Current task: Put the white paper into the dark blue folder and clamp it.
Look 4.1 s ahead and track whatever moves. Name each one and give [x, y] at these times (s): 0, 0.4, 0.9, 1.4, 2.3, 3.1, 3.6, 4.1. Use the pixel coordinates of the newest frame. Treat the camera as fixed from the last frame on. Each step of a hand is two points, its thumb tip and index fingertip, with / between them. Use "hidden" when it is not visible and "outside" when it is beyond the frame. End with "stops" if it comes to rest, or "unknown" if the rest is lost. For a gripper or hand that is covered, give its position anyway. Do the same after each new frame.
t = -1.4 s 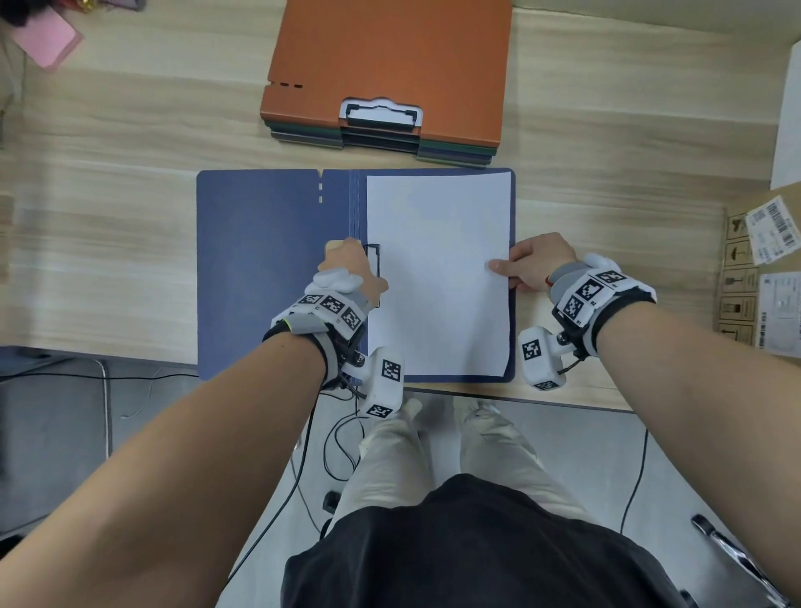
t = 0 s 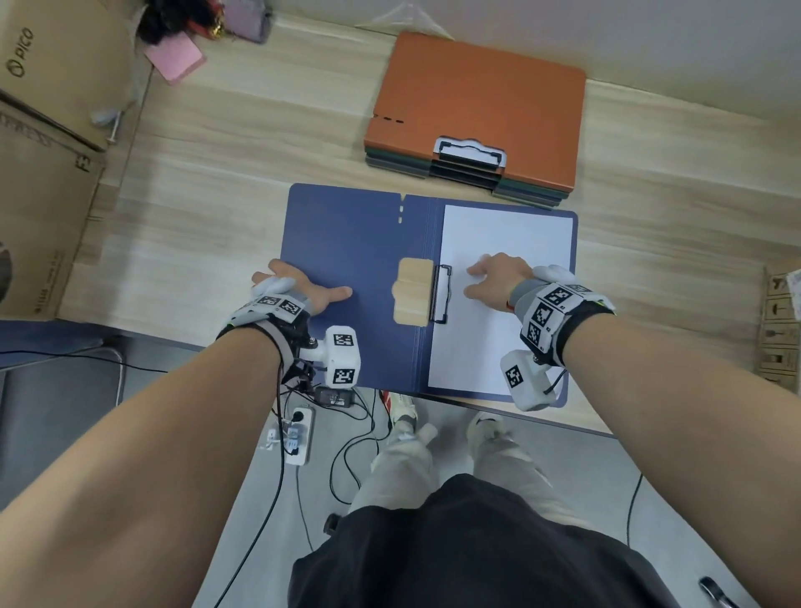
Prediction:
dark blue folder: [425, 293] [425, 295] [525, 302] [515, 302] [582, 167] [481, 110] [481, 99] [488, 98]
left hand: [349, 289]/[278, 277] [339, 200]/[305, 243] [469, 214]/[450, 245] [499, 285]/[456, 285] [555, 138]/[517, 131] [390, 123]/[370, 135] [404, 132]/[373, 122] [400, 139]/[377, 128]
right hand: [473, 288]/[473, 268] [467, 288]/[473, 273] [631, 199]/[567, 253] [573, 307]/[572, 304] [684, 219]/[666, 231] [558, 150]/[560, 149] [549, 141]/[569, 138] [551, 144]/[564, 146]

